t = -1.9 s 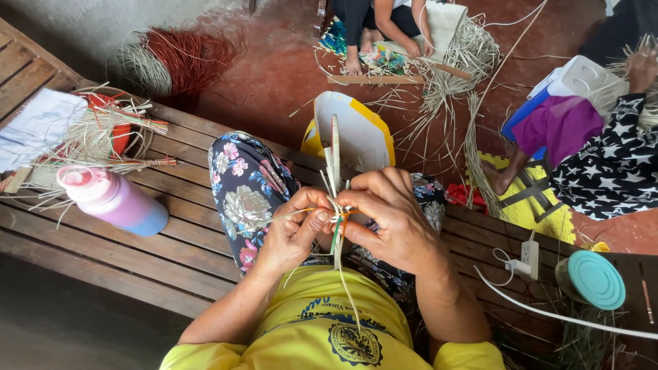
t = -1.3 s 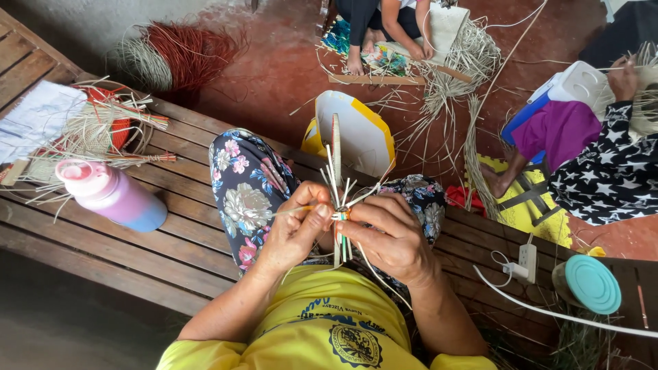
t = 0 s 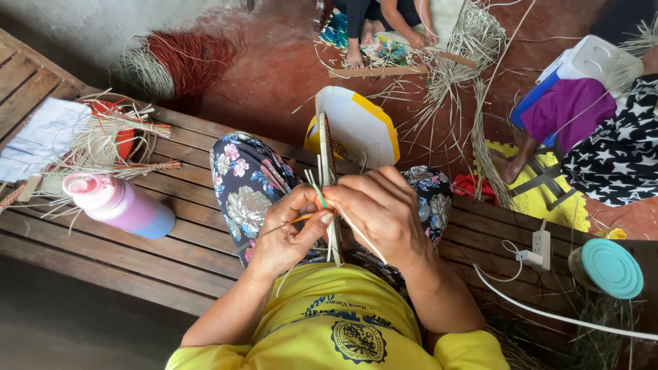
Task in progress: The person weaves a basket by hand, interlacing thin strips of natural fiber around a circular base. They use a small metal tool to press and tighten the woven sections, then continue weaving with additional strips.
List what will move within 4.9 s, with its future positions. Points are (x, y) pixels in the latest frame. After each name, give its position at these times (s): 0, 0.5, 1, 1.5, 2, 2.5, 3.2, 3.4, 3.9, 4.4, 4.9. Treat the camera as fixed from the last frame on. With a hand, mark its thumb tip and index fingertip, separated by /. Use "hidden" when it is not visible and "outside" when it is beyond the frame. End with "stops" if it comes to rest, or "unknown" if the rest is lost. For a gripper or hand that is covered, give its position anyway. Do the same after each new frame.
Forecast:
left hand: (332, 215)/(332, 213) (328, 211)/(323, 198) (336, 223)/(345, 215) (327, 209)/(331, 205) (331, 209)/(333, 209) (330, 209)/(334, 208) (340, 216)/(344, 215) stops
right hand: (332, 195)/(326, 195) (340, 212)/(334, 200) (327, 218)/(314, 218) (354, 211)/(344, 198) (354, 210)/(347, 206) (352, 209)/(339, 202) (355, 220)/(338, 222) (354, 206)/(345, 201) (361, 215)/(350, 207) (363, 204)/(354, 204) (361, 222)/(351, 206)

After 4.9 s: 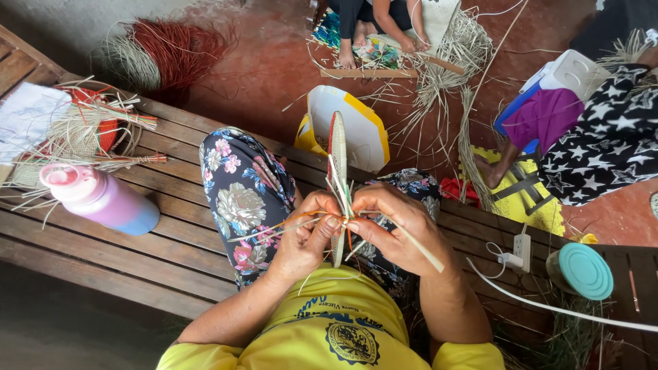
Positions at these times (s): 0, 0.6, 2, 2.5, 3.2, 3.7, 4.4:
round woven fiber piece with loose strips: (338, 185) (338, 185) (338, 186) (338, 186) (341, 185) (340, 185) (368, 158)
left hand: (337, 213)/(340, 216) (338, 215)/(342, 216) (342, 218)/(345, 220) (341, 217)/(344, 220) (346, 221)/(349, 223) (349, 219)/(351, 220) (329, 74)/(327, 46)
right hand: (360, 223)/(350, 207) (355, 222)/(349, 213) (364, 210)/(350, 201) (363, 205)/(358, 204) (355, 217)/(348, 215) (363, 222)/(349, 221) (435, 104)/(433, 105)

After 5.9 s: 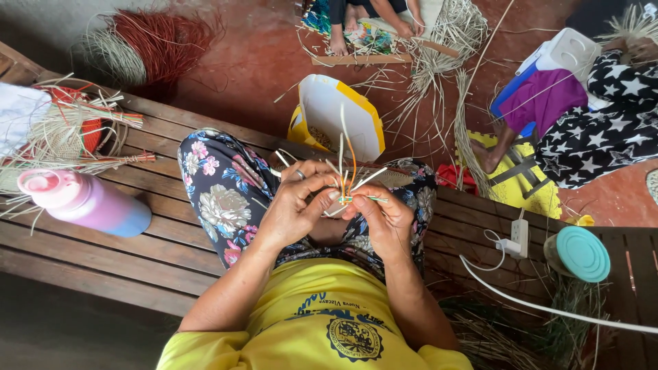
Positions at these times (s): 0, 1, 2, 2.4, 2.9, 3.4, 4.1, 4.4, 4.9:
left hand: (340, 193)/(343, 187) (347, 238)/(351, 237) (334, 209)/(335, 201) (335, 210)/(337, 201) (335, 209)/(336, 198) (336, 209)/(336, 195) (335, 205)/(339, 190) (339, 203)/(344, 201) (345, 219)/(356, 192)
right hand: (354, 199)/(352, 196) (352, 205)/(349, 202) (349, 206)/(346, 205) (348, 206)/(345, 205) (346, 207)/(343, 205) (346, 206)/(344, 203) (347, 205)/(343, 202) (349, 205)/(345, 203) (366, 213)/(360, 208)

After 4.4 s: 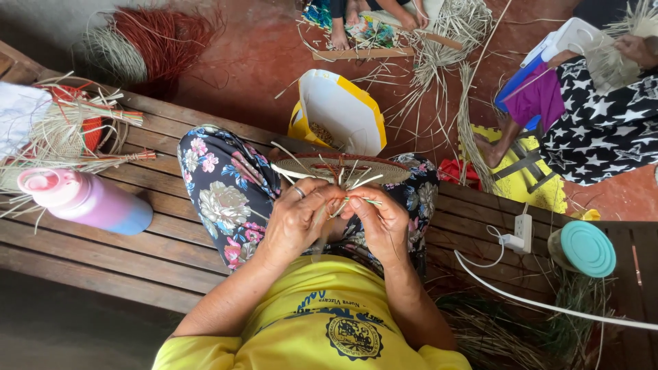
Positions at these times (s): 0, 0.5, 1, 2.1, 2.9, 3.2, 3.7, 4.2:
round woven fiber piece with loose strips: (342, 173) (347, 182) (350, 178) (352, 182) (349, 176) (344, 170) (344, 171) (367, 161)
left hand: (339, 198)/(344, 196) (345, 213)/(356, 186) (352, 202)/(358, 196) (375, 220)/(376, 219) (367, 206)/(370, 204) (362, 201)/(367, 203) (345, 198)/(348, 203) (333, 195)/(330, 198)
right hand: (350, 200)/(345, 198) (367, 208)/(361, 203) (364, 205)/(360, 201) (385, 213)/(380, 204) (376, 207)/(374, 203) (369, 203)/(366, 199) (366, 216)/(366, 191) (388, 182)/(389, 177)

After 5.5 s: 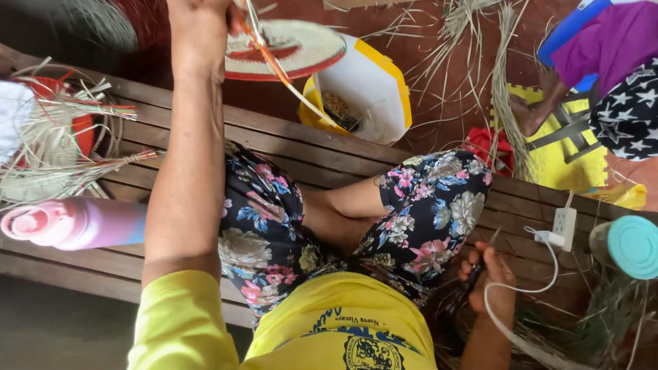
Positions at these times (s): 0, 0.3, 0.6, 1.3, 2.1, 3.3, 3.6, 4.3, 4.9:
round woven fiber piece with loose strips: (269, 49) (259, 15) (256, 33) (274, 37) (318, 43) (308, 36) (314, 35) (311, 38) (311, 39)
small black-handled knife: (476, 271) (553, 230) (535, 158) (494, 129) (393, 73) (389, 76) (372, 73) (366, 91) (369, 92)
left hand: outside/(229, 10) outside outside/(253, 7) outside/(264, 14) (331, 31)/(330, 40) (314, 21)/(315, 29) (330, 29)/(331, 33) (326, 34)/(328, 38) (327, 37)/(328, 41)
right hand: (488, 250)/(477, 246) (597, 219)/(581, 206) (556, 148)/(561, 141) (510, 131)/(513, 125) (378, 72)/(381, 66) (423, 52)/(377, 69) (350, 85)/(365, 66) (362, 86)/(363, 99) (362, 88)/(363, 100)

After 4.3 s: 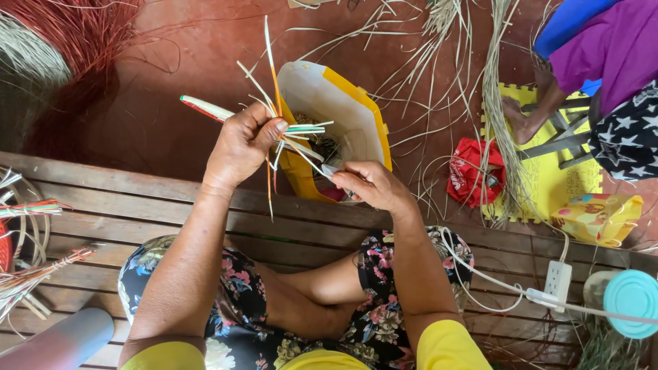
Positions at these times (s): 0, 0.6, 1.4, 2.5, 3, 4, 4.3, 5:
small black-handled knife: (339, 180) (343, 181) (367, 168) (352, 190) (363, 194) (357, 192) (357, 195) (372, 198)
left hand: (282, 122)/(286, 125) (284, 124)/(285, 127) (297, 133)/(295, 139) (312, 150)/(307, 154) (305, 146)/(301, 149) (312, 149)/(310, 153) (310, 147)/(309, 152) (313, 152)/(314, 154)
right hand: (334, 176)/(336, 187) (334, 179)/(337, 190) (355, 154)/(368, 169) (333, 175)/(340, 190) (350, 193)/(354, 201) (336, 168)/(342, 186) (335, 176)/(339, 190) (368, 181)/(367, 199)

